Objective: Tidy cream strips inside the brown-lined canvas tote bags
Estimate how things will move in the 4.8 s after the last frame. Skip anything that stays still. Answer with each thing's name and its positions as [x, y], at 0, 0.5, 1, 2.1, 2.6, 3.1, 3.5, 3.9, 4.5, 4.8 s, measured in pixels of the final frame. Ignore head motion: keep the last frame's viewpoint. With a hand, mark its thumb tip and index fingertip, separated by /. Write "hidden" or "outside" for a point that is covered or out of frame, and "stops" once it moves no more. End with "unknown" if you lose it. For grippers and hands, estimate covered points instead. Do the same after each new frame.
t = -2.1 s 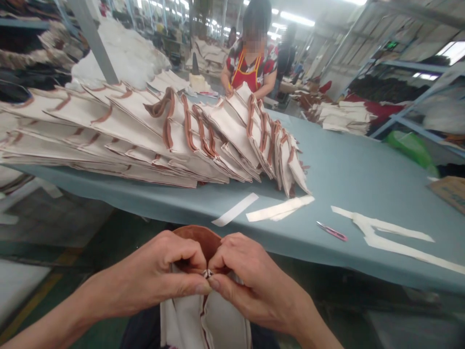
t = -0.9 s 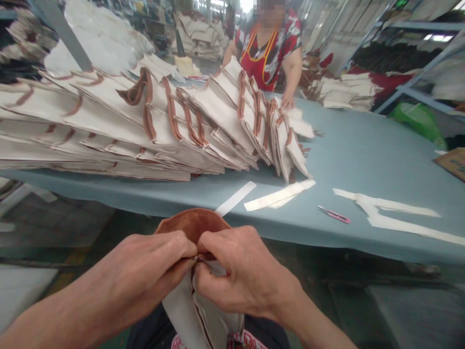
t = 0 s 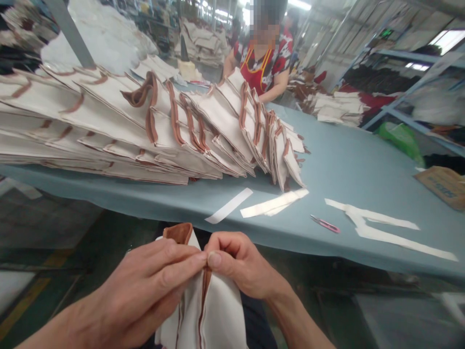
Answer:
brown-lined canvas tote bag: [201, 296] [178, 299] [174, 306] [180, 297] [169, 298] [172, 307] [195, 304] [189, 301] [177, 289] [172, 292]
left hand: [172, 275]/[204, 261] [182, 259]/[166, 289] [169, 252]/[180, 275] [171, 276]/[139, 311] unknown
right hand: [200, 268]/[214, 270] [196, 279]/[208, 287] [174, 274]/[189, 291] [201, 241]/[209, 263] [209, 244]/[203, 256] [186, 282]/[205, 295] [210, 270]/[215, 281] [204, 266]/[211, 275] [167, 293]/[195, 281] [179, 278]/[190, 283]

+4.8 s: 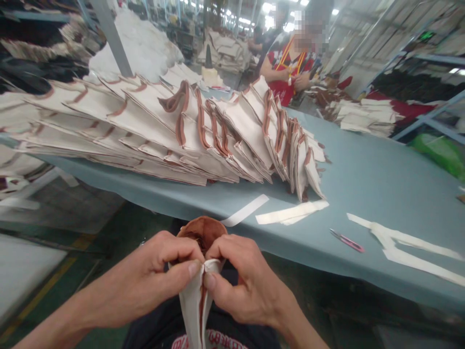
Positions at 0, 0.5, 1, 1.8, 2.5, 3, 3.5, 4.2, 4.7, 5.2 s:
brown-lined canvas tote bag: [198, 286] [196, 291] [194, 300] [183, 308] [202, 297] [218, 286] [218, 289] [191, 299] [190, 296] [200, 298]
left hand: [199, 265]/[186, 295] [201, 277]/[171, 300] [199, 292]/[188, 308] [171, 286]/[165, 300] unknown
right hand: [204, 274]/[213, 280] [203, 286]/[218, 293] [190, 297]/[214, 299] [193, 295]/[208, 297] [210, 278]/[230, 287] [222, 263]/[243, 278] [226, 261]/[234, 287] [205, 282]/[225, 302] [217, 278]/[218, 305] [211, 281]/[220, 308]

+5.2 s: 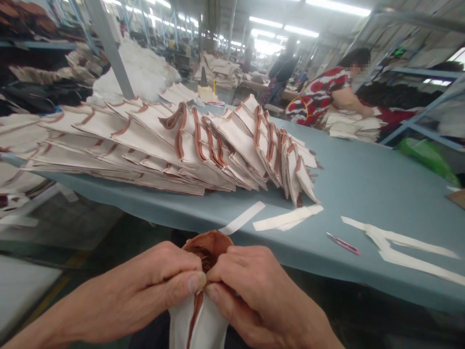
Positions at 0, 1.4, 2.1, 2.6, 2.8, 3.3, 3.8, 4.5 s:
brown-lined canvas tote bag: [200, 299] [200, 301] [200, 288] [193, 279] [196, 285] [195, 278] [190, 277] [192, 265]
left hand: [200, 275]/[173, 301] [200, 262]/[175, 281] unknown
right hand: [210, 282]/[218, 308] [209, 256]/[213, 268] [231, 244]/[220, 259] [225, 230]/[230, 242] [219, 233]/[216, 225] [206, 271]/[209, 283] [203, 290]/[200, 291] [201, 275]/[197, 269]

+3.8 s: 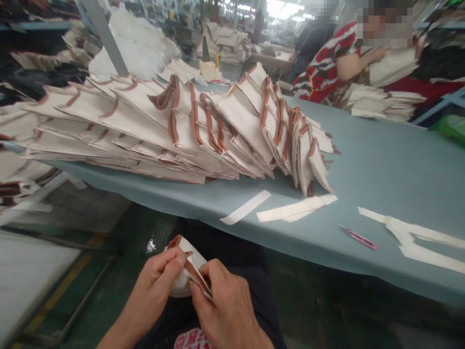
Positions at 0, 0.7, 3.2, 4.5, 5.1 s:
brown-lined canvas tote bag: [185, 269] [188, 258] [232, 264] [194, 262] [204, 275]
cream fabric strip: [246, 207] [246, 207] [257, 278] [216, 271] [207, 292]
left hand: [187, 255]/[183, 283] [192, 257]/[192, 275] [262, 253]/[252, 263] [217, 298]/[230, 292] [216, 284]/[226, 294]
right hand: [200, 282]/[196, 283] [197, 269]/[192, 263] [259, 326]/[266, 326] [226, 249]/[215, 266] [206, 289]/[196, 277]

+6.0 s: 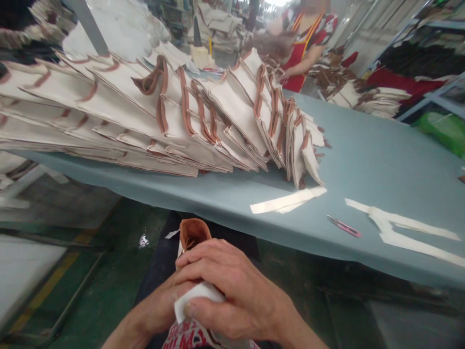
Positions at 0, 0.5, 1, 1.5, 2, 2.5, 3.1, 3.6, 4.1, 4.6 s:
brown-lined canvas tote bag: [198, 276] [197, 290] [193, 272] [180, 282] [175, 286] [201, 274] [196, 272] [196, 274] [192, 272] [193, 271]
cream fabric strip: [196, 299] [207, 274] [236, 241] [200, 292] [197, 286] [218, 280] [210, 263] [207, 264] [206, 262] [204, 261]
left hand: [209, 290]/[204, 299] [207, 274]/[216, 273] [198, 273]/[193, 272] [192, 296]/[177, 308] [175, 310]/[176, 328] [198, 250]/[198, 268] [202, 250]/[205, 270] [201, 252]/[200, 281] [202, 255]/[199, 285] [199, 252]/[204, 275]
right hand: [178, 310]/[167, 295] [199, 267]/[207, 277] [241, 236]/[241, 249] [201, 275]/[201, 286] [200, 277]/[201, 288] [217, 269]/[219, 283] [214, 258]/[214, 271] [213, 258]/[213, 271] [210, 256]/[212, 266] [206, 255]/[211, 265]

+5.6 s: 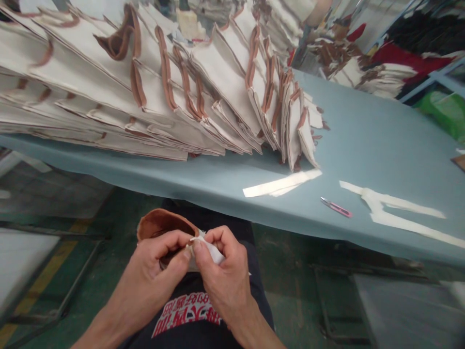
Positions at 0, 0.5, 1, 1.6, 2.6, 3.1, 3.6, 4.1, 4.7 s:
brown-lined canvas tote bag: [185, 250] [183, 256] [178, 254] [169, 254] [162, 268] [171, 262] [169, 262] [169, 265] [171, 270]
cream fabric strip: [207, 250] [204, 254] [201, 257] [191, 287] [160, 305] [166, 300] [177, 301] stops
left hand: [191, 248]/[197, 259] [184, 247]/[192, 263] [181, 253]/[196, 263] [183, 251]/[187, 272] [162, 250]/[161, 277] [168, 245]/[164, 271] [180, 249]/[169, 271] [180, 246]/[158, 269] [173, 252]/[166, 272]
right hand: [196, 240]/[202, 250] [188, 245]/[198, 255] [187, 250]/[199, 257] [179, 251]/[193, 259] [168, 252]/[167, 256] [178, 243]/[185, 257] [192, 235]/[195, 258] [195, 244]/[189, 250] [193, 249]/[194, 258]

